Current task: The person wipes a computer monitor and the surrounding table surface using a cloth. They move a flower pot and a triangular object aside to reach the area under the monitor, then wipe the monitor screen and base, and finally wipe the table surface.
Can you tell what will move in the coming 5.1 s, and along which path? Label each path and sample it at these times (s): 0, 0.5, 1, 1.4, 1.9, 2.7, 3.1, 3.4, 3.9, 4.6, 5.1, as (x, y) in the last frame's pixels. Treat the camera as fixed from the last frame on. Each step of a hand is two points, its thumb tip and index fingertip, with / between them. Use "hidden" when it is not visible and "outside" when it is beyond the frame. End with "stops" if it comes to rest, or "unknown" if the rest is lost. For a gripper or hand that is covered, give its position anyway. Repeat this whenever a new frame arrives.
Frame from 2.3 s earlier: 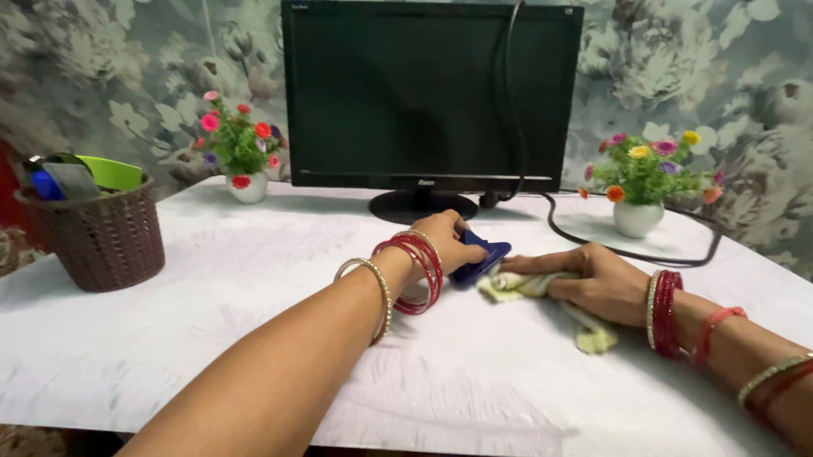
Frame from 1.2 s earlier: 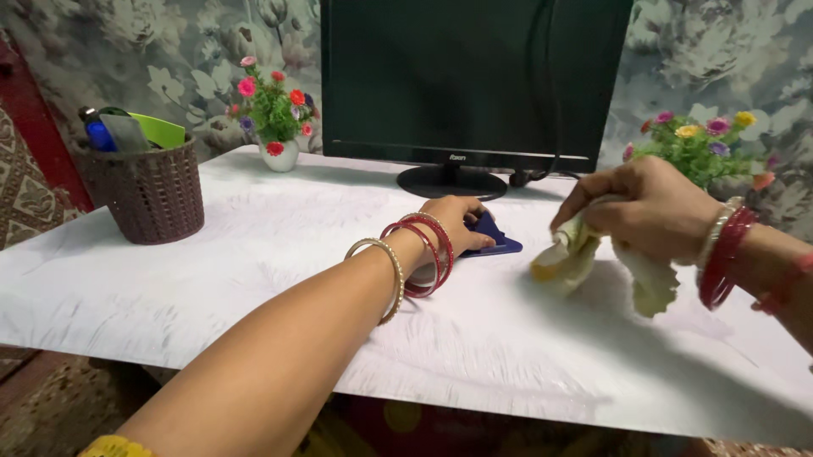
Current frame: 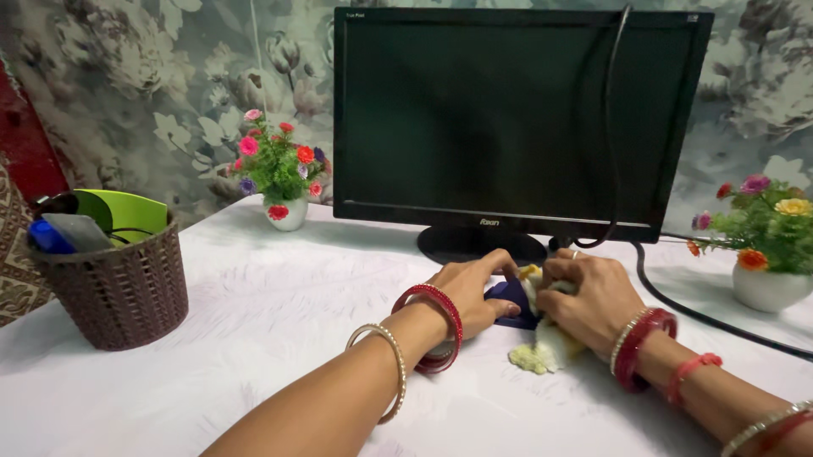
yellow and white cloth: (546, 333) (555, 287) (517, 304) (513, 311) (514, 340) (502, 315) (502, 315) (508, 311) (507, 326) (550, 264) (530, 275)
dark blue triangular stand: (511, 302) (486, 301) (476, 290) (476, 290) (481, 290) (473, 287) (479, 288) (493, 285) (494, 289) (524, 366) (539, 365)
left hand: (517, 310)/(508, 279) (504, 345)/(480, 280) (496, 339)/(480, 274) (496, 331)/(482, 275) (497, 324)/(494, 269) (486, 312)/(474, 270) (487, 311)/(481, 273) (482, 310)/(498, 274) (472, 307)/(502, 270) (533, 321)/(503, 307) (534, 413)/(549, 358)
right hand: (535, 294)/(544, 290) (585, 253)/(580, 253) (516, 324)/(501, 296) (524, 316)/(504, 292) (515, 316)/(508, 306) (511, 306)/(498, 291) (518, 300)/(523, 295) (518, 287)/(508, 258) (525, 298)/(533, 289) (579, 235)/(579, 220) (540, 278)/(545, 262)

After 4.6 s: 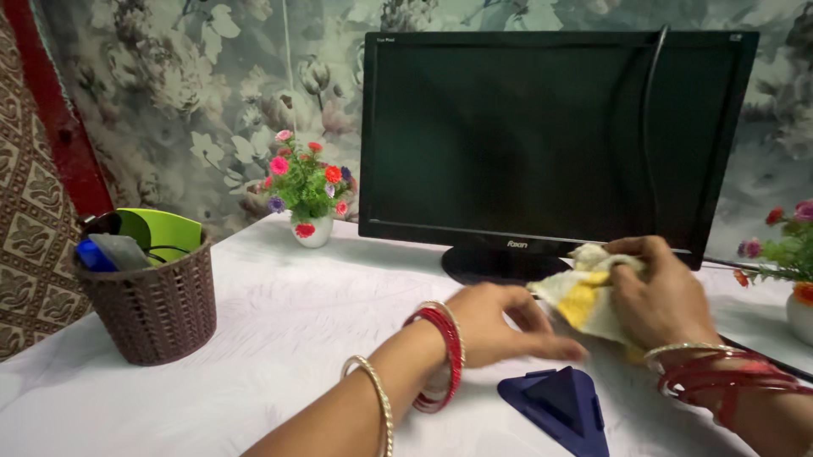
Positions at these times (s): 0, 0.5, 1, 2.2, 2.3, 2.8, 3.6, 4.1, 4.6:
yellow and white cloth: (587, 294) (564, 305) (536, 327) stops
dark blue triangular stand: (559, 404) (576, 403) (545, 303) (329, 270) (328, 274) (321, 272) (278, 303) (228, 328) (216, 325)
brown woven basket with stationery: (154, 297) (154, 297) (154, 297) (154, 297) (154, 297) (169, 260) (238, 234) (213, 255) (213, 255)
left hand: (570, 356)/(535, 337) outside/(586, 396) (557, 308)/(534, 285) (211, 253)/outside (205, 272)/outside (222, 264)/(106, 222) (248, 267)/(162, 205) (219, 374)/(202, 315) (215, 362)/(203, 315)
right hand: (617, 262)/(617, 247) (575, 306)/(580, 289) (566, 263)/(559, 274) (364, 257)/(353, 254) (360, 259)/(348, 254) (353, 262)/(348, 251) (309, 285)/(297, 285) (272, 305)/(274, 296) (250, 339)/(260, 306)

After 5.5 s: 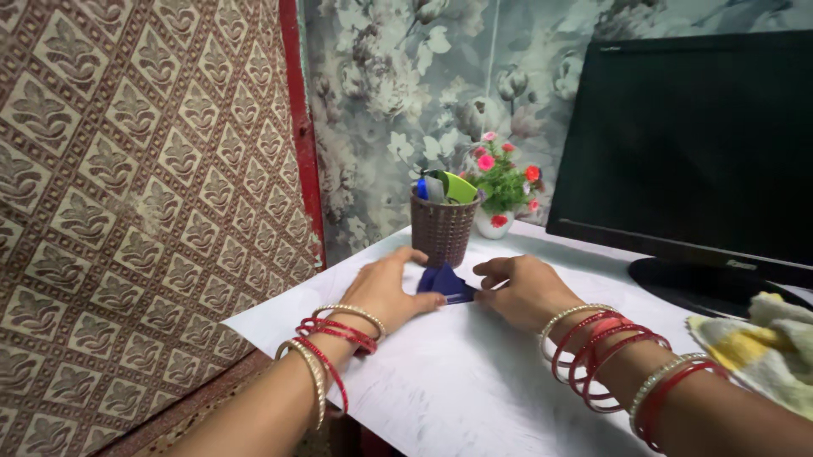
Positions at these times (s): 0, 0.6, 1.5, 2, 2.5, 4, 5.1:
yellow and white cloth: (760, 350) (747, 367) (759, 311) (723, 307) (732, 309) (683, 286) (740, 299)
left hand: (440, 302)/(421, 263) (630, 309)/(612, 285) (622, 296)/(623, 291) (696, 316)/(659, 279) (730, 337)/(691, 289) (626, 297)/(618, 277) (743, 335)/(683, 276)
right hand: (482, 296)/(477, 271) (682, 323)/(698, 298) (647, 306)/(649, 305) (733, 333)/(712, 290) (742, 341)/(713, 295) (643, 298)/(637, 263) (760, 317)/(771, 326)

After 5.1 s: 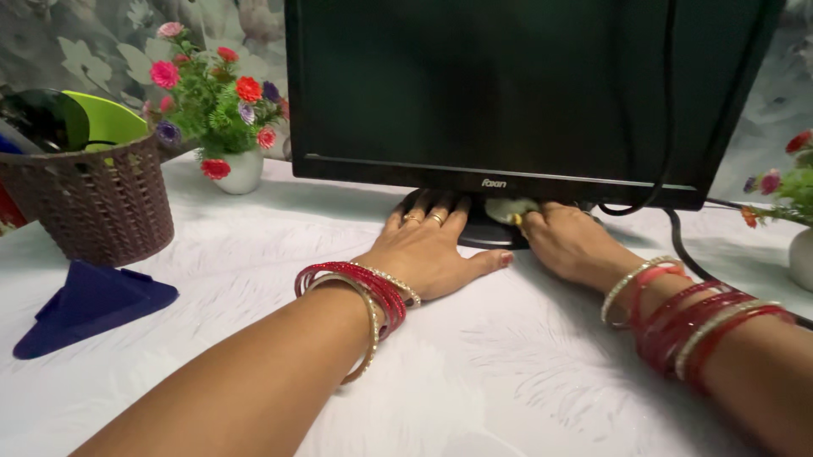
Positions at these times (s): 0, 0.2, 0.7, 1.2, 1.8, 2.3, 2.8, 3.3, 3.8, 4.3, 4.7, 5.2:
yellow and white cloth: (514, 212) (516, 213) (482, 223) (492, 216) (494, 216) (479, 245) (485, 221) (483, 230) (481, 242) (481, 239) (486, 240) (494, 226)
left hand: (508, 257)/(462, 198) (501, 251)/(462, 198) (463, 244)/(451, 207) (458, 245)/(447, 207) (464, 255)/(467, 193) (401, 183)/(387, 148) (478, 266)/(448, 214) (467, 203)/(449, 211) (460, 197)/(449, 219) (457, 206)/(449, 220) (461, 207)/(446, 219) (469, 231)/(434, 197)
right hand: (530, 226)/(539, 233) (530, 240)/(525, 222) (478, 250)/(478, 204) (502, 230)/(513, 210) (509, 222)/(521, 201) (526, 205)/(543, 184) (487, 235)/(512, 204) (492, 235)/(497, 208) (482, 215)/(501, 243) (487, 220)/(495, 233) (494, 230)/(493, 222) (511, 266)/(493, 239)

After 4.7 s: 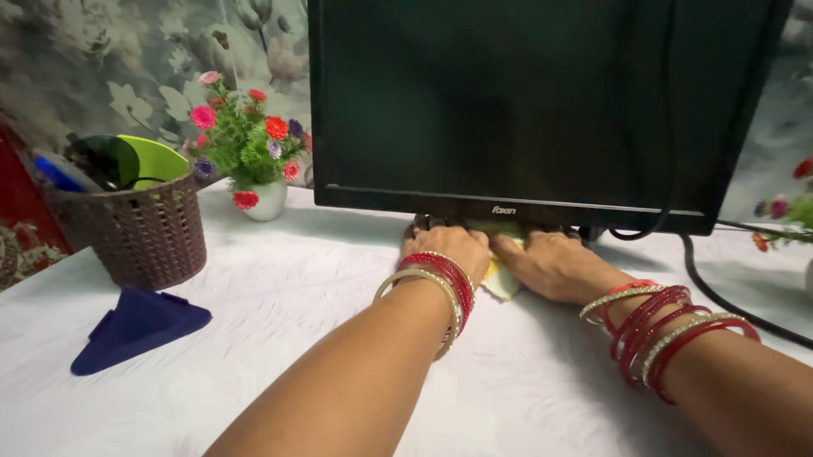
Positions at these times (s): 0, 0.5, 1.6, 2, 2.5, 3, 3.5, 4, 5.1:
yellow and white cloth: (498, 267) (506, 254) outside outside outside (803, 154) (586, 60) outside outside
left hand: (473, 235)/(458, 245) (481, 259)/(445, 225) outside outside outside (722, 55)/(695, 40) (553, 20)/outside outside outside
right hand: (507, 256)/(505, 247) (524, 294)/(505, 266) outside outside outside (805, 123)/(804, 98) (589, 55)/(613, 14) (564, 21)/outside outside

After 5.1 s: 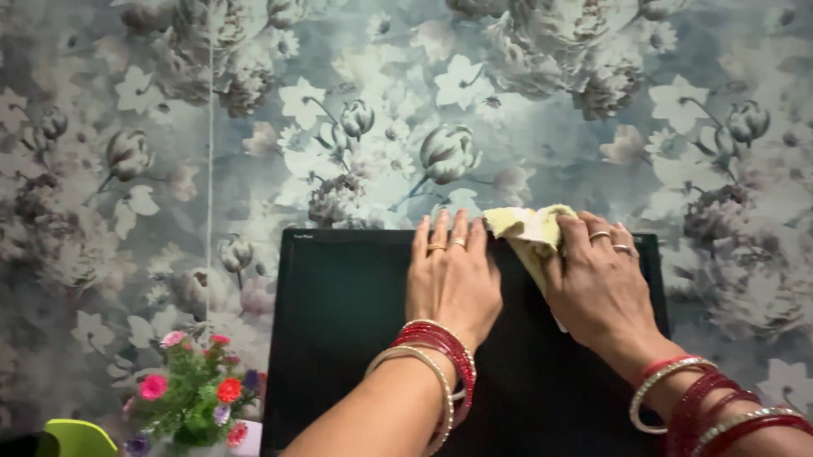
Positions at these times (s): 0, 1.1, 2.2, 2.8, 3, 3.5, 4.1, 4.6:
yellow and white cloth: (533, 235) (351, 220) (456, 243) (478, 318) (502, 264) (406, 307) (514, 324) (436, 350)
left hand: (490, 257)/(473, 218) (340, 243)/(326, 220) (438, 290)/(416, 239) (420, 361)/(410, 303) (393, 318)/(368, 265) (425, 341)/(383, 280) (451, 390)/(429, 325) (447, 407)/(417, 336)
right hand: (547, 250)/(568, 216) (358, 245)/(376, 215) (470, 268)/(485, 221) (503, 336)/(504, 284) (504, 291)/(532, 241) (411, 345)/(410, 292) (525, 341)/(535, 303) (440, 381)/(428, 327)

